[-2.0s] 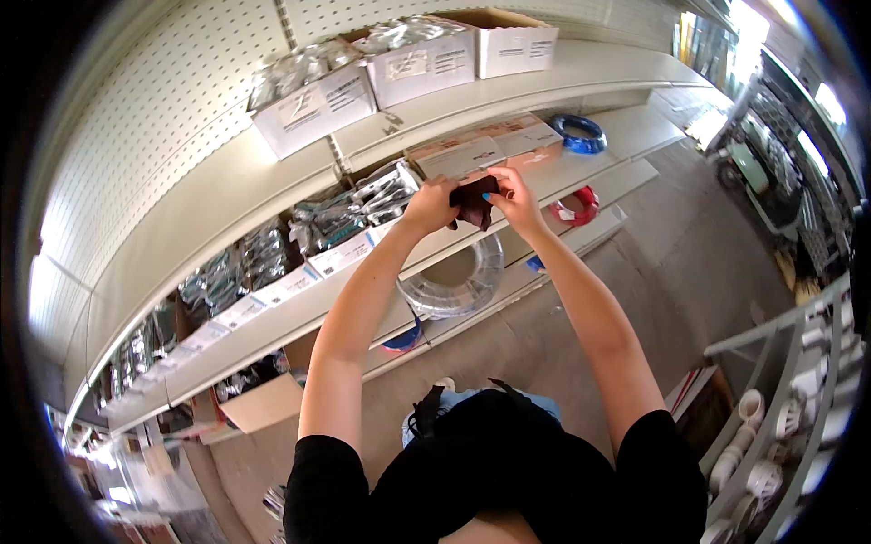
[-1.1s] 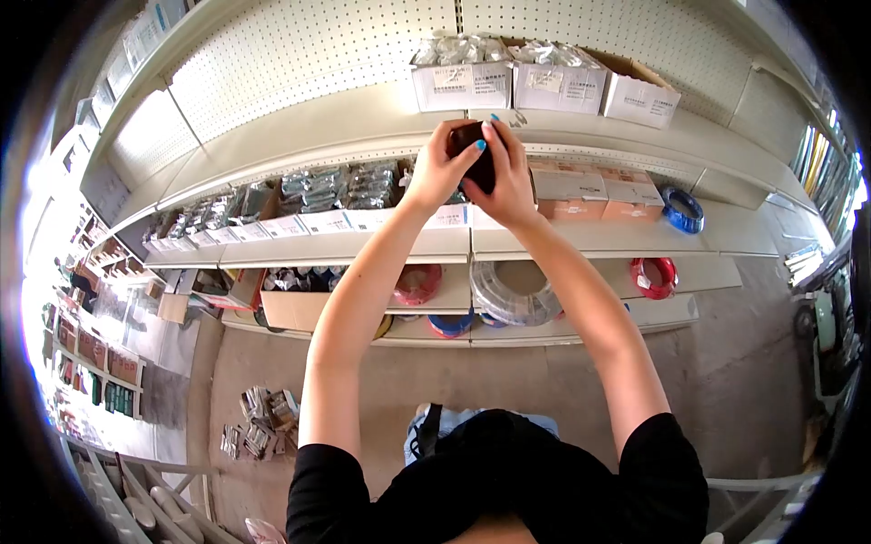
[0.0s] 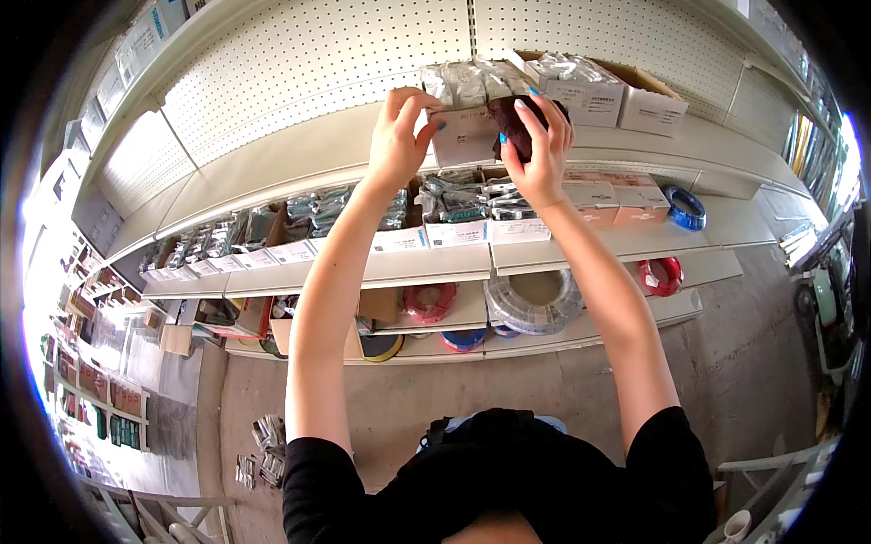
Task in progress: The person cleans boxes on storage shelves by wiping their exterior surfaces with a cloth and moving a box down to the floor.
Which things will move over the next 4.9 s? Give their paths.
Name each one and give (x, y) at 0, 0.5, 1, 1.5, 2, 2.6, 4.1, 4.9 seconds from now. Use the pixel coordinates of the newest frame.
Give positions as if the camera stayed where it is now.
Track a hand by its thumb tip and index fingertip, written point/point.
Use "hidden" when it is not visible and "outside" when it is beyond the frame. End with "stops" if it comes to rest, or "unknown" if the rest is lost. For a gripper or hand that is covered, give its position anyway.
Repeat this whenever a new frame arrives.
dark brown cloth: (517, 125) (478, 118) (500, 117) (467, 126) (544, 114) (472, 134) (454, 114) (525, 116)
left hand: (436, 121)/(438, 102) (451, 153)/(429, 94) (444, 152)/(434, 100) (445, 145)/(433, 99) (450, 156)/(431, 96) (447, 151)/(425, 96) (439, 148)/(428, 102) (450, 157)/(407, 88)
right hand: (504, 139)/(513, 107) (456, 143)/(445, 116) (479, 131)/(467, 108) (441, 151)/(431, 124) (538, 130)/(540, 99) (455, 156)/(439, 137) (427, 138)/(412, 116) (523, 133)/(529, 103)

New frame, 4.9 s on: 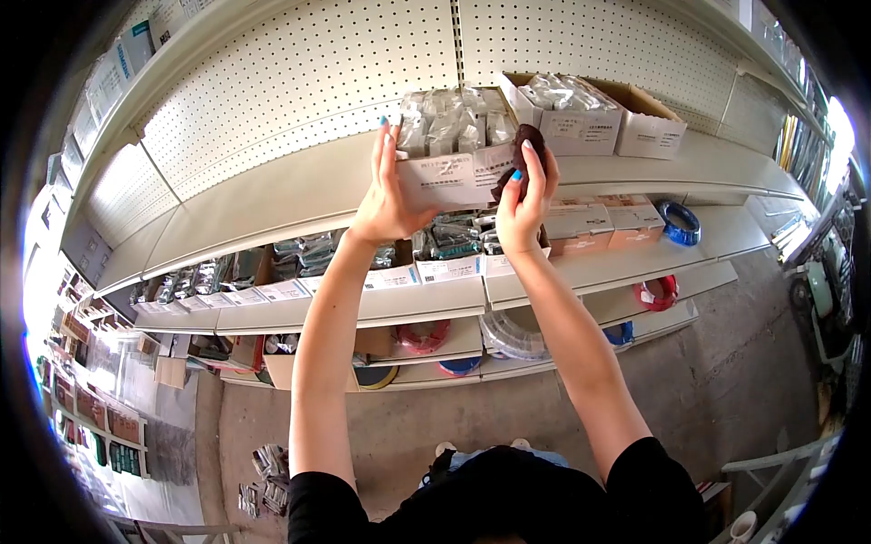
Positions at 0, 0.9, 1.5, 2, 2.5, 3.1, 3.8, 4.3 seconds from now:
dark brown cloth: (521, 159) (536, 172) (509, 147) (409, 158) (468, 151) (474, 158) (393, 210) (422, 199)
white cardboard box of silver packets: (456, 150) (446, 146) (424, 151) (427, 148) (418, 155) (420, 161) (427, 154) (425, 164)
left hand: (440, 204)/(390, 135) (489, 167)/(478, 145) (392, 201)/(354, 147) (396, 202)/(357, 150) (399, 209)/(347, 148) (385, 206)/(351, 156) (381, 206)/(358, 156) (382, 223)/(347, 164)
right hand: (518, 176)/(526, 145) (542, 187)/(555, 155) (507, 162)/(514, 129) (386, 192)/(374, 161) (448, 175)/(434, 146) (466, 174)/(463, 143) (372, 234)/(357, 212) (401, 224)/(382, 205)

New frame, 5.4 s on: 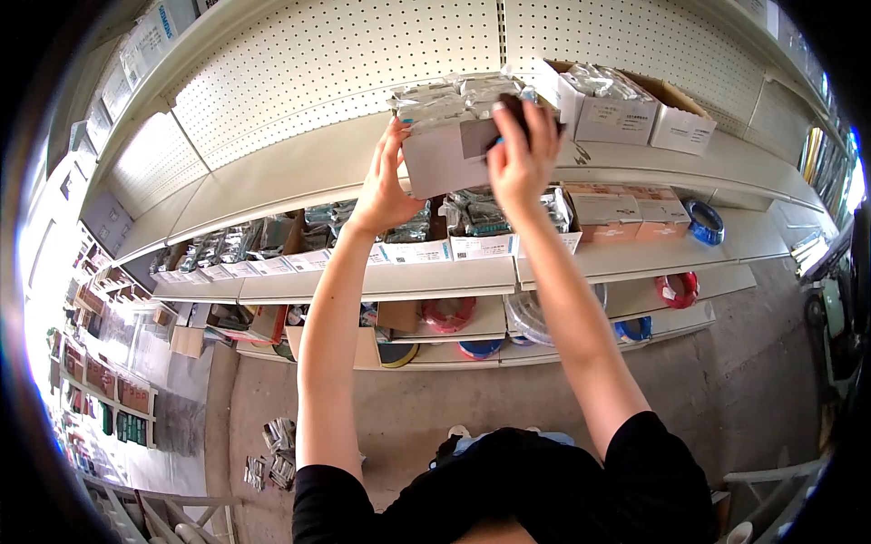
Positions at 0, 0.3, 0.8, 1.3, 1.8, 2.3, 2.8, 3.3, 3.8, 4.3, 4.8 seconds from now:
dark brown cloth: (519, 125) (555, 128) (475, 152) (531, 136) (481, 142) (524, 130) (487, 130) (448, 187) (450, 159) (443, 156) (537, 127)
left hand: (429, 186)/(407, 125) (429, 179)/(400, 122) (425, 178)/(418, 126) (424, 176)/(421, 127) (431, 177)/(422, 127) (422, 176)/(417, 128) (425, 184)/(408, 128) (420, 200)/(425, 142) (425, 172)/(419, 136) (425, 171)/(401, 125) (425, 175)/(417, 127)
right hand: (499, 141)/(495, 110) (551, 135)/(558, 104) (455, 174)/(445, 147) (517, 152)/(511, 121) (459, 165)/(450, 132) (504, 149)/(503, 114) (465, 155)/(455, 121) (433, 212)/(414, 198) (423, 183)/(415, 155) (421, 177)/(411, 151) (533, 132)/(556, 104)

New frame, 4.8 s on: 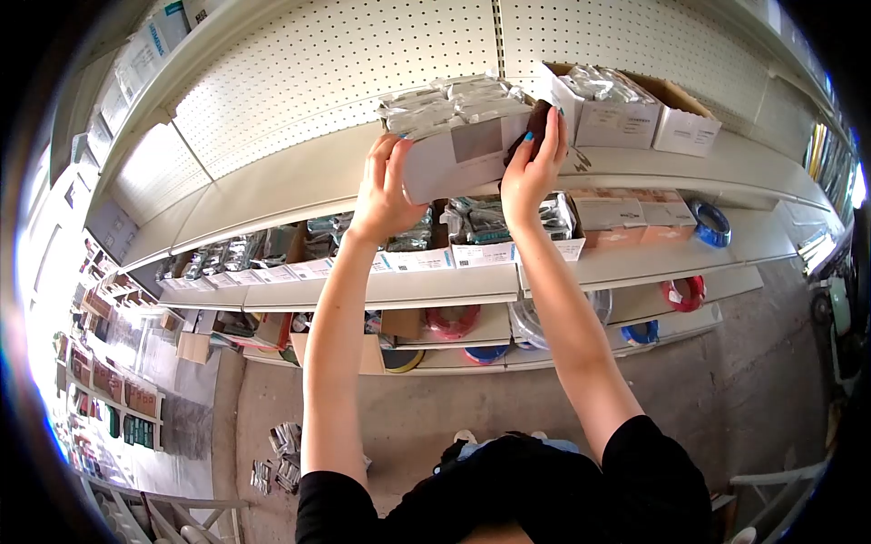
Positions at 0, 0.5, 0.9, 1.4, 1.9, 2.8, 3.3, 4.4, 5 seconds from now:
dark brown cloth: (533, 135) (437, 165) (423, 155) (458, 122) (465, 124) (481, 178) (488, 168) (511, 128) (541, 169)
left hand: (420, 187)/(409, 139) (415, 183)/(382, 126) (409, 187)/(383, 127) (375, 182)/(382, 128) (375, 178)/(381, 129) (388, 178)/(380, 128) (408, 182)/(397, 132) (468, 129)/(476, 107) (478, 117)/(480, 114)
right hand: (530, 140)/(552, 111) (427, 198)/(406, 181) (407, 186)/(389, 170) (452, 150)/(423, 139) (458, 147)/(436, 131) (467, 200)/(453, 185) (482, 187)/(467, 173) (519, 140)/(504, 116) (519, 183)/(508, 176)

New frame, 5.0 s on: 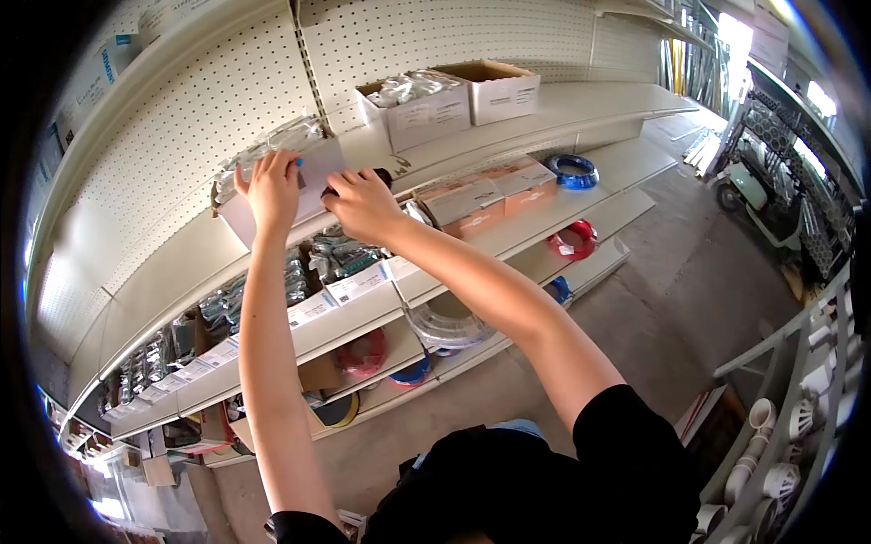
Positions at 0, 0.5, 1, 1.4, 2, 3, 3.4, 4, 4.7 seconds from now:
dark brown cloth: (359, 186) (354, 178) (309, 202) (241, 234) (309, 178) (313, 183) (290, 210) (281, 234) (300, 190)
white cardboard box of silver packets: (279, 180) (286, 186) (268, 191) (264, 189) (254, 198) (266, 191) (264, 192) (266, 190) (257, 203)
left hand: (293, 162)/(294, 159) (246, 184)/(248, 180) (302, 231)/(274, 189) (267, 242)/(228, 209) (276, 246)/(226, 211) (280, 248)/(225, 211) (277, 247)/(222, 209) (268, 244)/(224, 209) (255, 254)/(203, 225)
right hand: (343, 206)/(332, 203) (360, 186)/(352, 159) (320, 204)/(308, 181) (242, 260)/(224, 241) (315, 175)/(308, 153) (312, 192)/(298, 176) (284, 227)/(274, 209) (282, 244)/(271, 232) (304, 205)/(290, 195)

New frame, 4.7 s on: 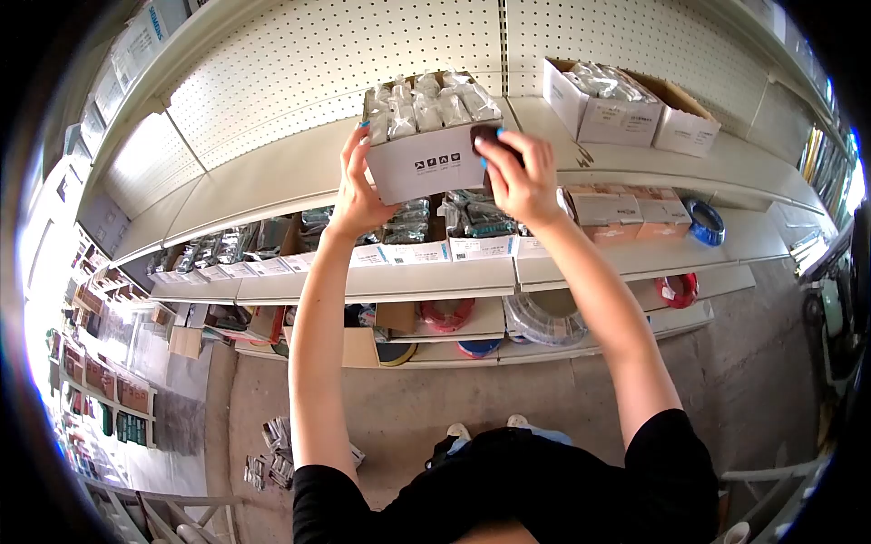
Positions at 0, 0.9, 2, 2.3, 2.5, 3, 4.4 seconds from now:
dark brown cloth: (493, 144) (486, 179) (418, 138) (439, 188) (438, 194) (419, 184) (427, 189)
left hand: (404, 186)/(363, 137) (400, 189)/(362, 137) (393, 190)/(364, 138) (392, 195)/(367, 142) (386, 198)/(366, 140) (358, 204)/(357, 139) (379, 195)/(360, 141)
right hand: (489, 161)/(482, 145) (476, 195)/(462, 186) (419, 149)/(403, 134) (422, 214)/(411, 204) (420, 219)/(409, 209) (399, 208)/(386, 201) (407, 216)/(397, 206)

